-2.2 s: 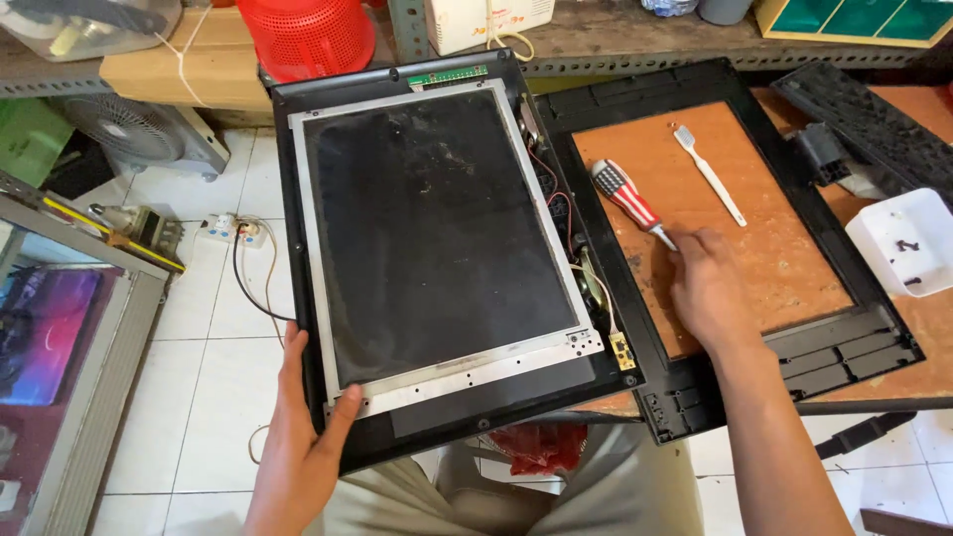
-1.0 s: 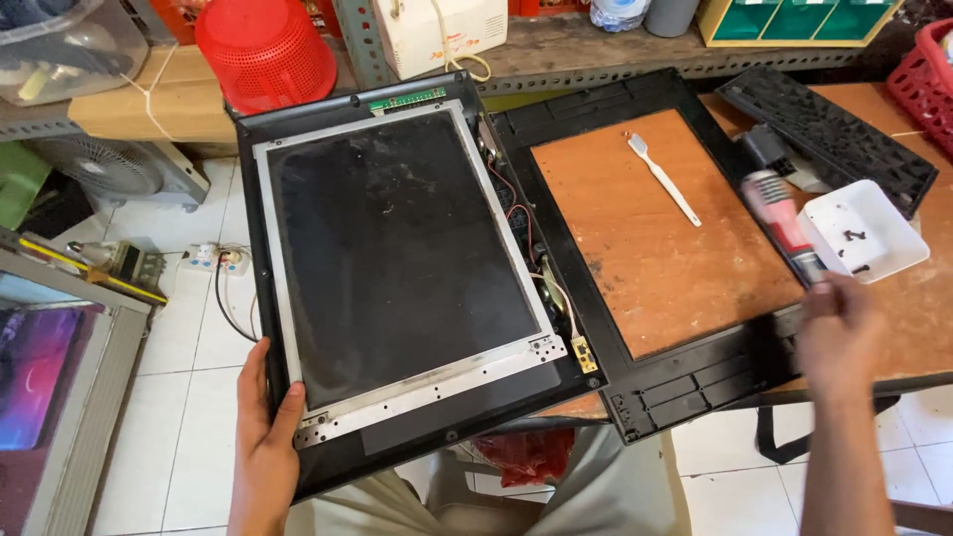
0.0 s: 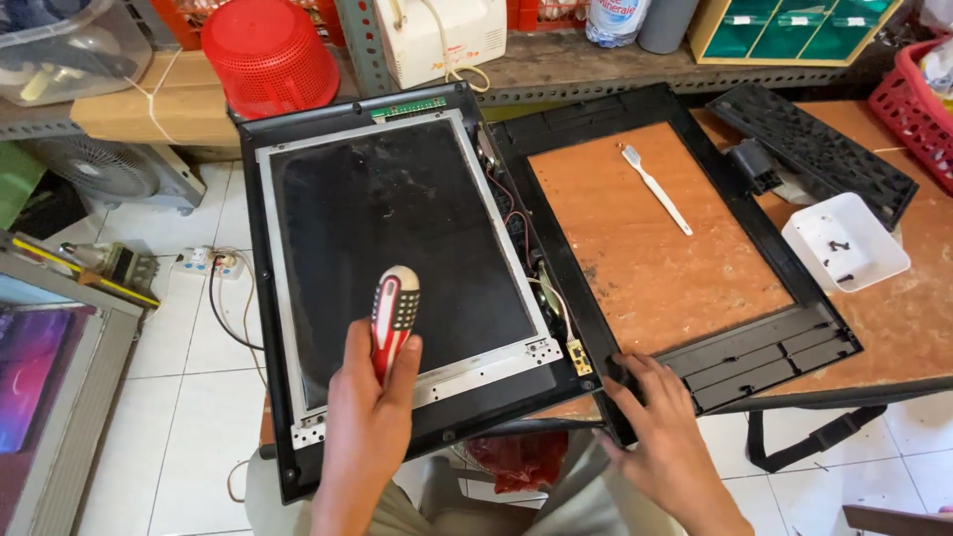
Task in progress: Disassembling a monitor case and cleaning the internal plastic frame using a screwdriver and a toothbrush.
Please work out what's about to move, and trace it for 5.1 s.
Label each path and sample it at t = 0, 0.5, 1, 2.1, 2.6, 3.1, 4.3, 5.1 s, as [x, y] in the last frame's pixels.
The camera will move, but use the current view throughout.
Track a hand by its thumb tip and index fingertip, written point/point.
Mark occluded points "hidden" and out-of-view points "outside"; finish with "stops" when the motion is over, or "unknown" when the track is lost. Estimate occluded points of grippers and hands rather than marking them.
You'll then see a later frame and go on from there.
screwdriver with stars-and-stripes handle: [390, 339] [394, 367] [444, 357] [296, 362] [162, 404] [159, 402] [214, 398] [392, 303]
black plastic monitor bezel frame: [660, 246] [661, 246] [596, 260] [499, 278] [419, 299] [417, 293] [443, 305] [573, 283]
white toothbrush: [655, 188] [655, 188] [655, 188] [655, 188] [614, 213] [613, 346] [693, 315] [732, 347]
LCD monitor panel in black case: [402, 271] [402, 271] [402, 271] [402, 271] [402, 271] [403, 278] [510, 217] [520, 199]
left hand: [414, 339]/[397, 362] [405, 376]/[395, 313] [468, 346]/[460, 300] [336, 391]/[295, 332] [199, 449]/[145, 385] [194, 451]/[137, 378] [245, 436]/[206, 378] [424, 311]/[405, 286]
right hand: [593, 435]/[602, 382] [640, 407]/[638, 381] [535, 447]/[540, 420] [757, 346]/[756, 327] [629, 239]/[625, 220] [588, 365]/[583, 344] [639, 325]/[705, 303] [691, 365]/[715, 351]

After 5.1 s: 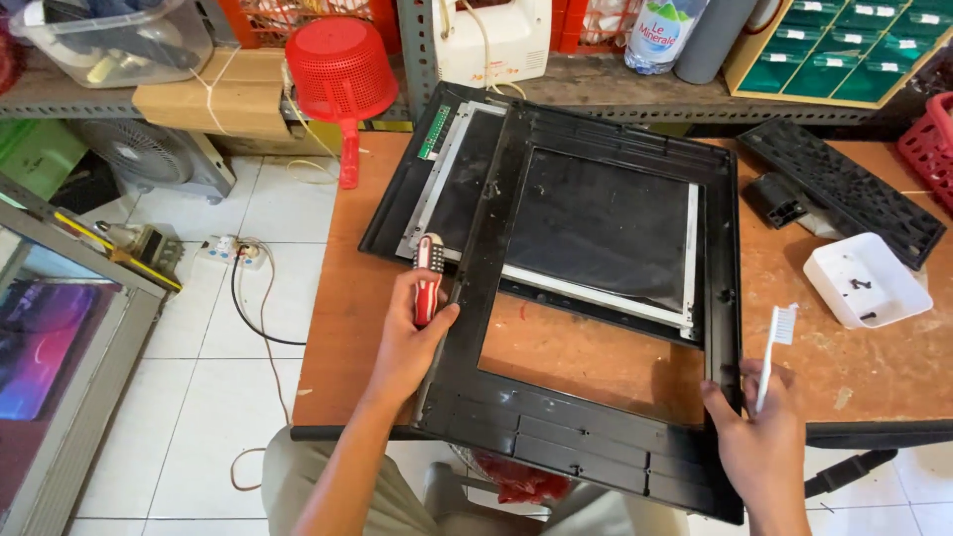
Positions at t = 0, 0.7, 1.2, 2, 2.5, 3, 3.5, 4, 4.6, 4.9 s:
screwdriver with stars-and-stripes handle: [426, 298] [398, 201] stops
black plastic monitor bezel frame: [599, 295] [612, 288] [625, 290] [568, 321] [590, 350] [592, 347] [589, 353] [593, 352] [551, 384] [545, 380]
white toothbrush: [771, 357] [813, 385] [855, 360] [737, 455] [600, 320] [539, 306] [565, 276] [568, 289] [592, 276] [562, 282]
left hand: [454, 309]/[439, 283] [394, 231]/[419, 204] [438, 212]/[446, 192] [381, 314]/[390, 298] [437, 292]/[428, 295] [444, 309]/[433, 305] [440, 307]/[432, 307] [443, 306]/[436, 312] [386, 328]/[378, 328] [502, 313]/[478, 255]
right hand: [711, 384]/[736, 372] [750, 412]/[780, 431] [775, 381]/[823, 410] [664, 464]/[709, 508] [606, 352]/[602, 342] [551, 324]/[546, 317] [577, 304]/[576, 281] [572, 317]/[571, 297] [607, 295]/[600, 271] [574, 300]/[571, 289]

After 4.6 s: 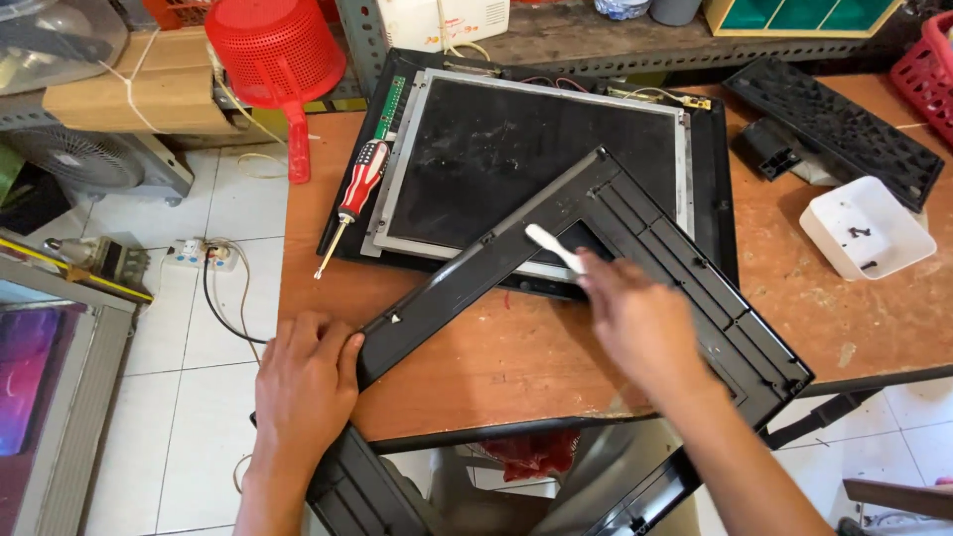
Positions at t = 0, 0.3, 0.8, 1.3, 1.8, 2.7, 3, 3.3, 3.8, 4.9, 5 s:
white toothbrush: [572, 261] [540, 270] [636, 197] [662, 203] [655, 221] [643, 202] [637, 192] [651, 186] [652, 189] [709, 167] [654, 219]
left hand: [354, 341]/[346, 341] [479, 311]/[444, 252] [477, 307]/[447, 255] stops
right hand: [589, 279]/[580, 253] [555, 288]/[550, 276] [649, 227]/[647, 201] [670, 229]/[664, 214] [662, 247]/[659, 235] [654, 219]/[649, 204] [649, 223]/[647, 213] [660, 212]/[662, 195] [674, 209]/[664, 183] [723, 190]/[722, 190] [670, 242]/[662, 223]

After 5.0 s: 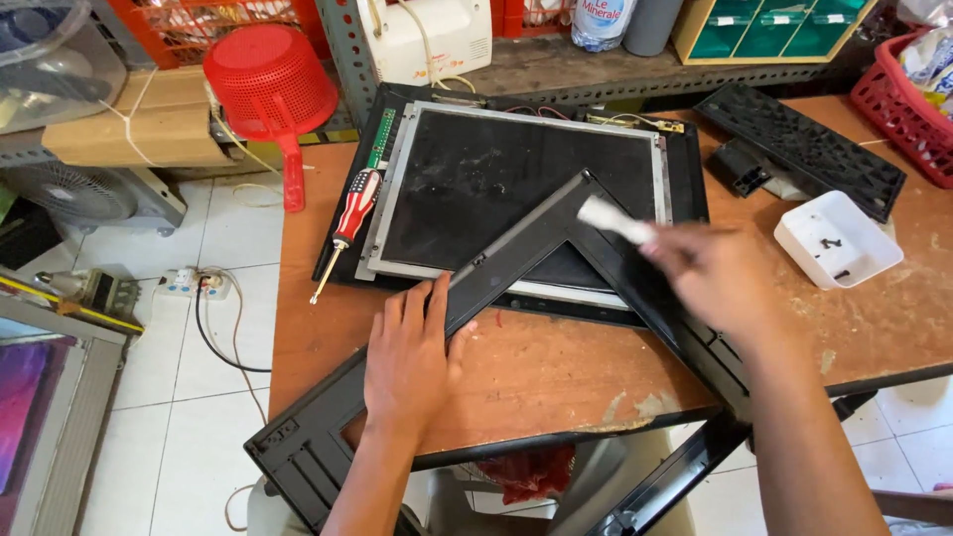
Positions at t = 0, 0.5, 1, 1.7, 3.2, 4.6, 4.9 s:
white toothbrush: [637, 232] [637, 253] [605, 258] [512, 303] [654, 216] [672, 255] [646, 250]
right hand: [654, 255]/[645, 236] [645, 275]/[645, 270] [617, 283]/[616, 274] [543, 335]/[521, 320] [669, 245]/[660, 222] [683, 285]/[678, 272] [656, 272]/[646, 260]

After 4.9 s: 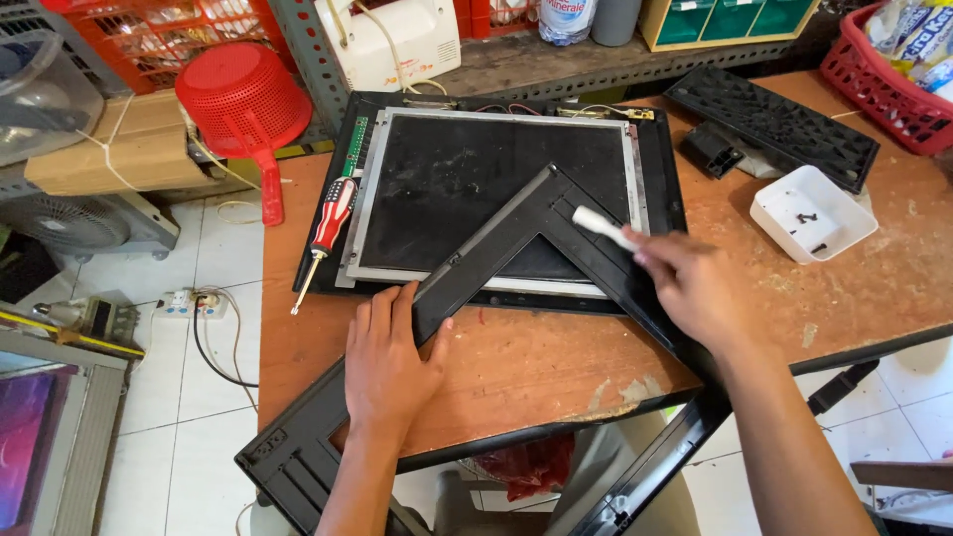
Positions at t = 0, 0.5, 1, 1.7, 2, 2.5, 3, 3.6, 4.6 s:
black plastic monitor bezel frame: [514, 393] [515, 392] [513, 388] [510, 386] [503, 366] [495, 373] [485, 304] [513, 273] [428, 237]
white toothbrush: [621, 238] [592, 241] [615, 201] [720, 175] [799, 290] [695, 322] [690, 358] [783, 266] [532, 385]
left hand: [449, 321]/[413, 288] [448, 320]/[414, 286] [446, 319]/[412, 287] [460, 324]/[408, 284] [439, 310]/[389, 280] [426, 319]/[380, 290] [370, 304]/[319, 294] [365, 371]/[369, 329] [445, 369]/[422, 402]
right hand: [633, 260]/[622, 248] [606, 256]/[588, 248] [625, 226]/[618, 215] [729, 204]/[732, 172] [807, 322]/[810, 303] [712, 362]/[702, 348] [648, 390]/[658, 397] [720, 298]/[753, 327] [552, 433]/[552, 402]

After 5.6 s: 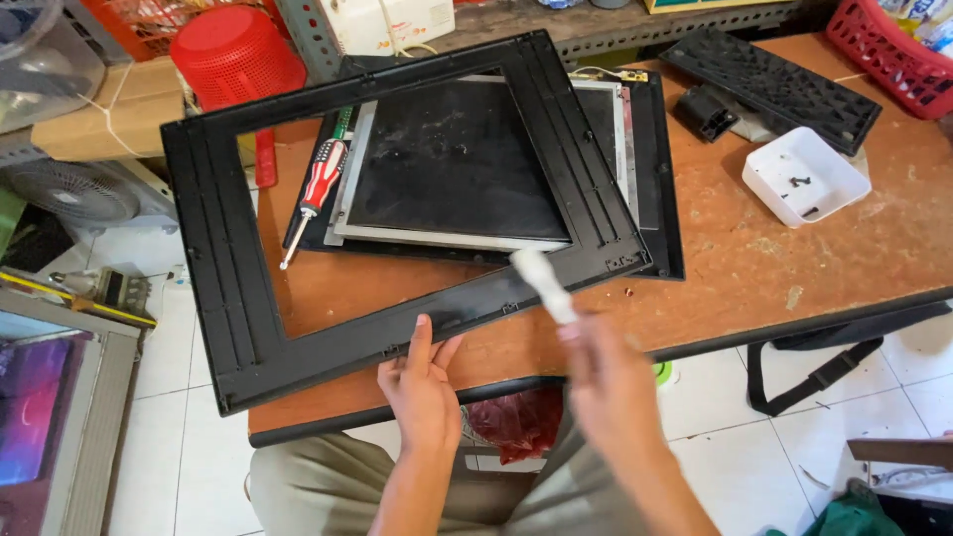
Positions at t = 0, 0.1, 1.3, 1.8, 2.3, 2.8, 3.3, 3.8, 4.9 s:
black plastic monitor bezel frame: [405, 211] [406, 209] [371, 198] [349, 204] [369, 203] [388, 202] [385, 197] [409, 184] [434, 195]
white toothbrush: [560, 305] [516, 311] [674, 297] [639, 306] [564, 348] [552, 377] [584, 322] [540, 350] [650, 302]
left hand: [422, 323]/[404, 360] [422, 324]/[407, 360] [418, 327]/[402, 355] [379, 333]/[351, 359] [343, 344]/[319, 353] [428, 333]/[341, 286] [431, 342]/[345, 290] [442, 348]/[358, 289] [440, 353]/[366, 285]
right hand: [575, 345]/[567, 336] [533, 348]/[531, 319] [689, 331]/[682, 329] [658, 336]/[652, 317] [579, 374]/[570, 351] [569, 402]/[556, 370] [609, 352]/[595, 328] [571, 378]/[550, 370] [667, 334]/[669, 313]

